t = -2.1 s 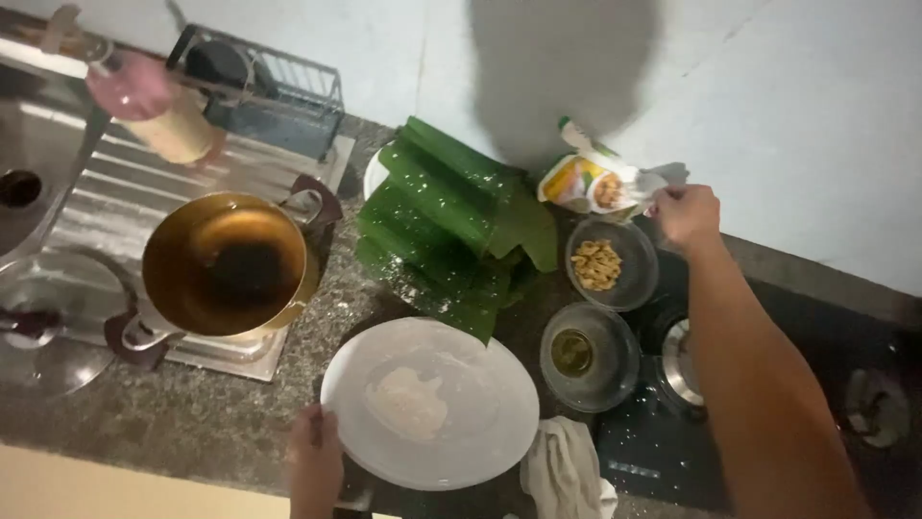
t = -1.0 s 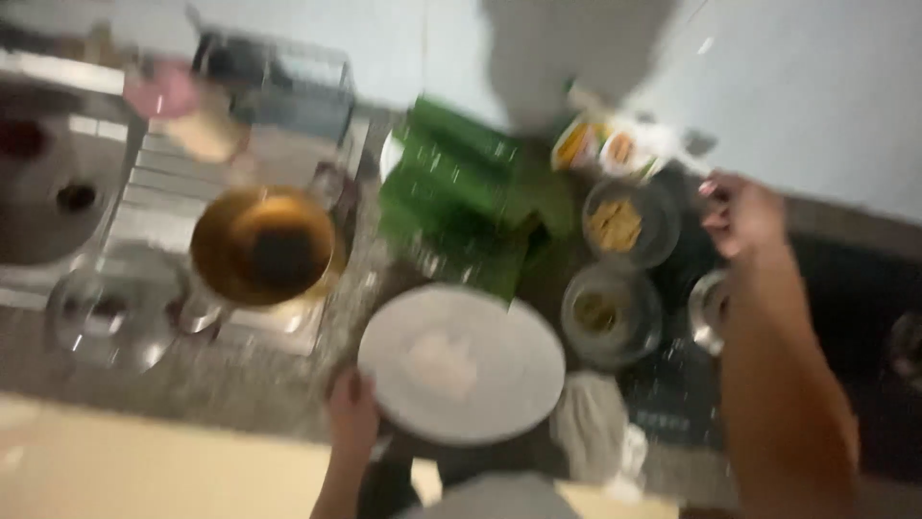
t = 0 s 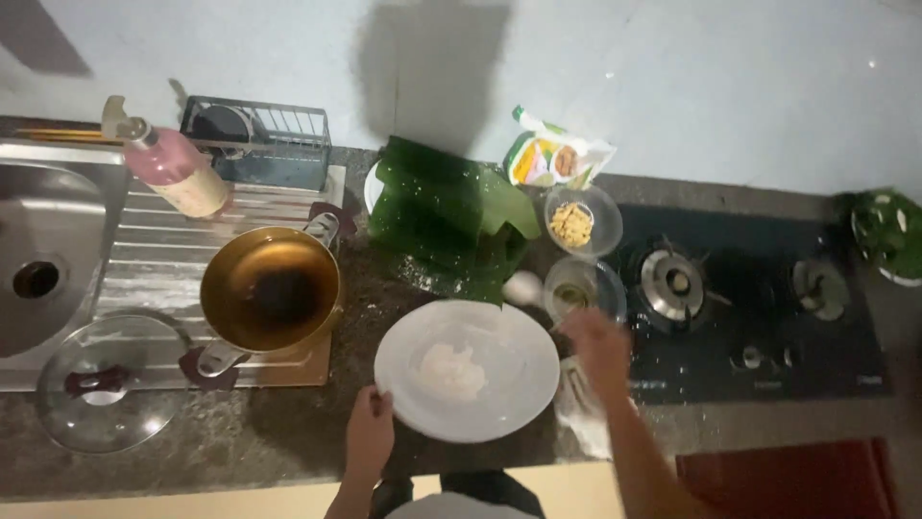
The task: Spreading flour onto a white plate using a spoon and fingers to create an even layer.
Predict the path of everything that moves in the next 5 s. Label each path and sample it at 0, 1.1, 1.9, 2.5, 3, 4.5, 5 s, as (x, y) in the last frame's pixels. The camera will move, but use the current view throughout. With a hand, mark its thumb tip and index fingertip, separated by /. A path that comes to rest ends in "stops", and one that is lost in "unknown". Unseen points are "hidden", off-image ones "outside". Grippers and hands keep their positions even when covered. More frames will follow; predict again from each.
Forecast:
right hand: (577, 323)/(562, 328) (436, 423)/(441, 383) (407, 415)/(417, 384) (457, 391)/(472, 370) (431, 392)/(423, 365) (460, 388)/(452, 369) (459, 377)/(457, 370)

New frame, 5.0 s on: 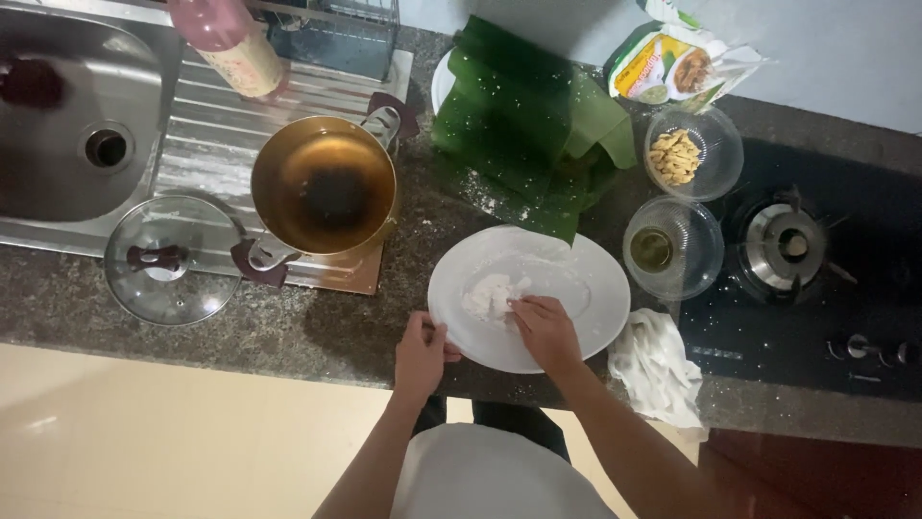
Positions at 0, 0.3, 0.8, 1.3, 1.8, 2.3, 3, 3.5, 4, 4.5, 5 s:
white oval plate: (529, 298) (532, 300) (530, 293) (527, 291) (526, 305) (532, 306) (538, 313) (544, 309) (547, 310) (550, 317) (563, 311)
left hand: (440, 325)/(439, 323) (453, 344)/(449, 340) (466, 360)/(461, 368) (469, 358)/(465, 354) (458, 349)/(454, 345) (443, 315)/(443, 317) (446, 324)/(448, 324) (465, 338)/(466, 350) (476, 336)/(478, 329) (462, 333)/(467, 341) (480, 330)/(482, 325)
right hand: (513, 314)/(511, 306) (530, 313)/(530, 304) (474, 316)/(530, 293) (477, 316)/(506, 296) (492, 323)/(491, 311) (479, 332)/(468, 296) (524, 313)/(513, 296) (498, 353)/(499, 345) (477, 334)/(501, 304) (531, 338)/(524, 306) (508, 325)/(512, 292)

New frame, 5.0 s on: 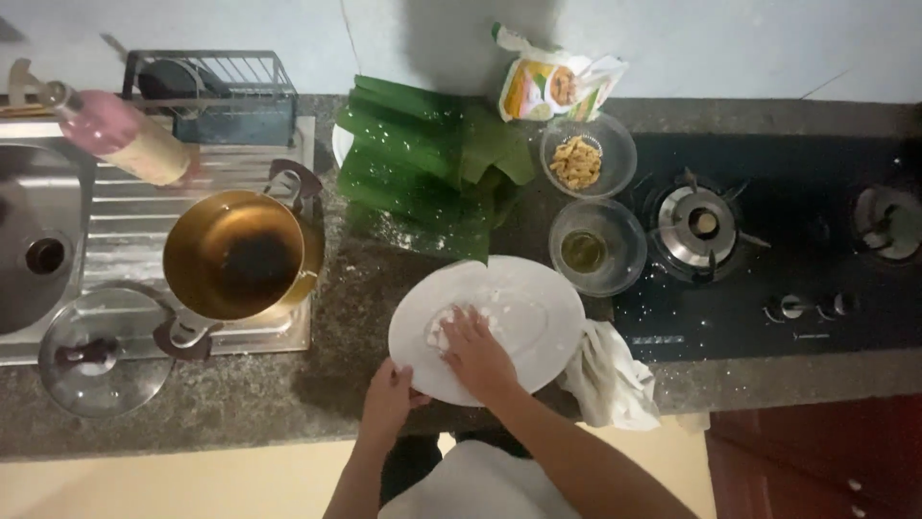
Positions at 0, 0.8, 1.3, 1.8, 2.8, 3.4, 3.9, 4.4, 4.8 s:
white oval plate: (487, 330) (497, 330) (492, 330) (470, 331) (473, 332) (469, 337) (464, 334) (467, 337) (454, 347)
left hand: (406, 364)/(412, 359) (421, 379)/(417, 372) (417, 373)/(409, 367) (385, 366)/(380, 360) (390, 372)/(391, 364) (399, 383)/(406, 380) (392, 381)/(403, 373) (382, 376)/(385, 364) (377, 377)/(379, 368)
right hand: (444, 353)/(444, 321) (482, 340)/(493, 308) (467, 355)/(454, 341) (481, 361)/(461, 323) (451, 362)/(460, 322) (500, 347)/(518, 322) (443, 355)/(452, 330) (434, 320)/(458, 297) (437, 363)/(420, 345)

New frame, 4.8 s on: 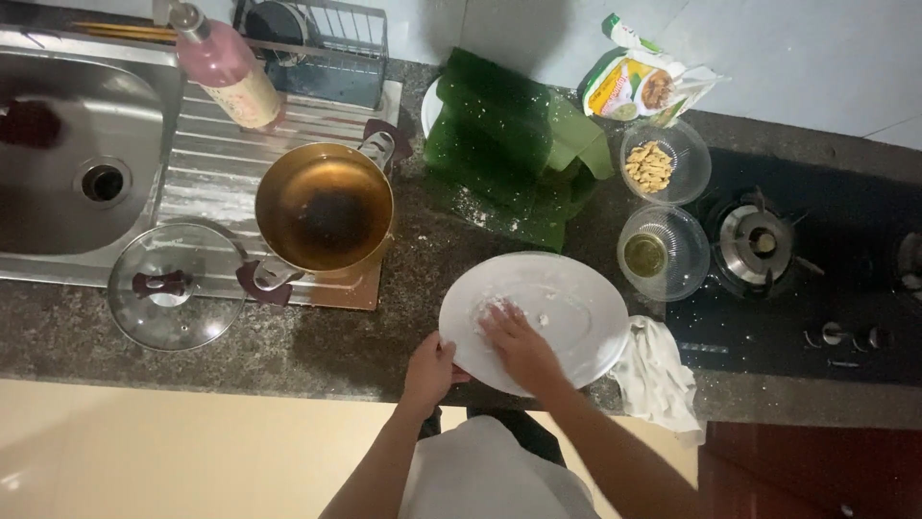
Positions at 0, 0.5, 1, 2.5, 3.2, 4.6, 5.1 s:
left hand: (459, 342)/(453, 334) (447, 340)/(443, 332) (461, 338)/(456, 328) (444, 328)/(445, 326) (453, 331)/(448, 324) (449, 344)/(449, 338) (437, 344)/(441, 349)
right hand: (495, 340)/(479, 320) (523, 341)/(542, 299) (477, 322)/(503, 288) (505, 344)/(500, 313) (520, 336)/(521, 309) (511, 330)/(501, 309) (491, 332)/(473, 307)

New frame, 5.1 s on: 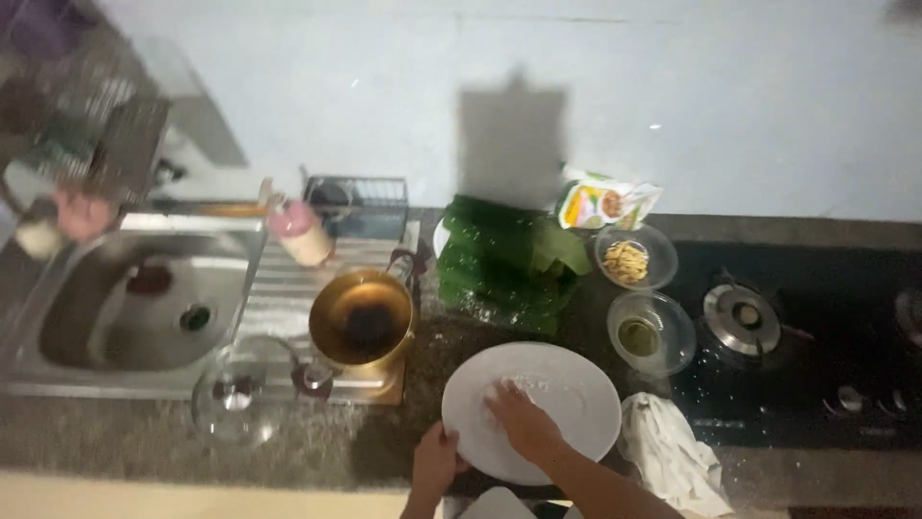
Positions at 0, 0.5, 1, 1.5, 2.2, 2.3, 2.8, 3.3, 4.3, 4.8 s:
white oval plate: (532, 412) (528, 410) (527, 411) (523, 408) (529, 413) (529, 411) (519, 404) (475, 393) (436, 412) (443, 398)
white plastic spoon: hidden hidden hidden hidden (642, 202) (647, 191) (651, 195) (458, 285) (329, 318) (370, 314)
left hand: (453, 428)/(458, 435) (452, 426)/(456, 435) (454, 433)/(455, 437) (455, 437)/(453, 443) (466, 453)/(466, 457) (465, 447)/(465, 454) (449, 435)/(454, 443) (409, 416)/(417, 422) (387, 429)/(386, 443) (388, 426)/(395, 440)
right hand: (503, 417)/(485, 394) (521, 417)/(519, 393) (545, 414)/(554, 390) (546, 435)/(540, 407) (656, 186)/(654, 201) (667, 180)/(667, 199) (672, 195)/(680, 197) (502, 302)/(491, 305) (354, 310)/(352, 323) (410, 333)/(406, 328)

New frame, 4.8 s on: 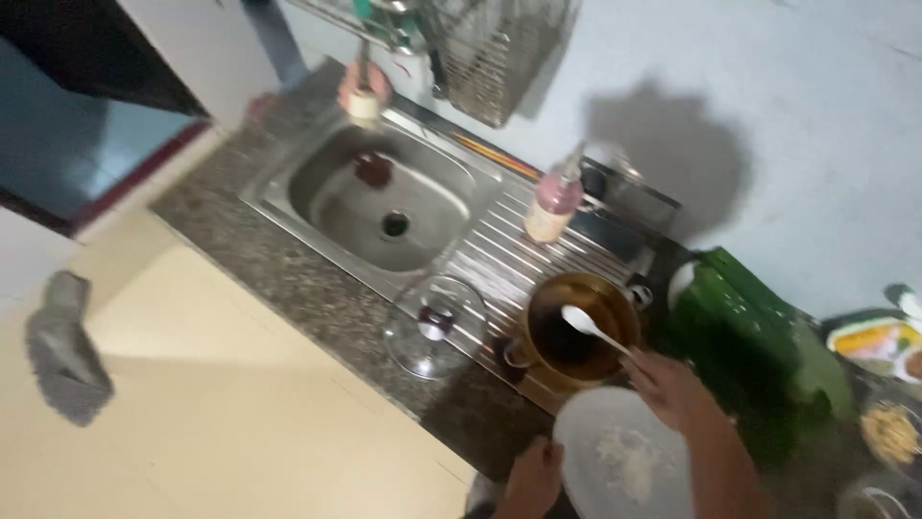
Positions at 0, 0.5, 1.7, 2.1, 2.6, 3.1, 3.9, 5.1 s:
white oval plate: (634, 458) (637, 461) (664, 490) (666, 485) stops
white plastic spoon: (592, 329) hidden (624, 351) (565, 319) (600, 327) (705, 487) (574, 321) (706, 482)
left hand: (559, 446)/(558, 463) (560, 451)/(555, 438) (575, 465)/(574, 476) (570, 467)/(572, 474) (574, 455)/(574, 459) (584, 453)/(576, 456) (576, 460)/(580, 470) (584, 452)/(576, 449)

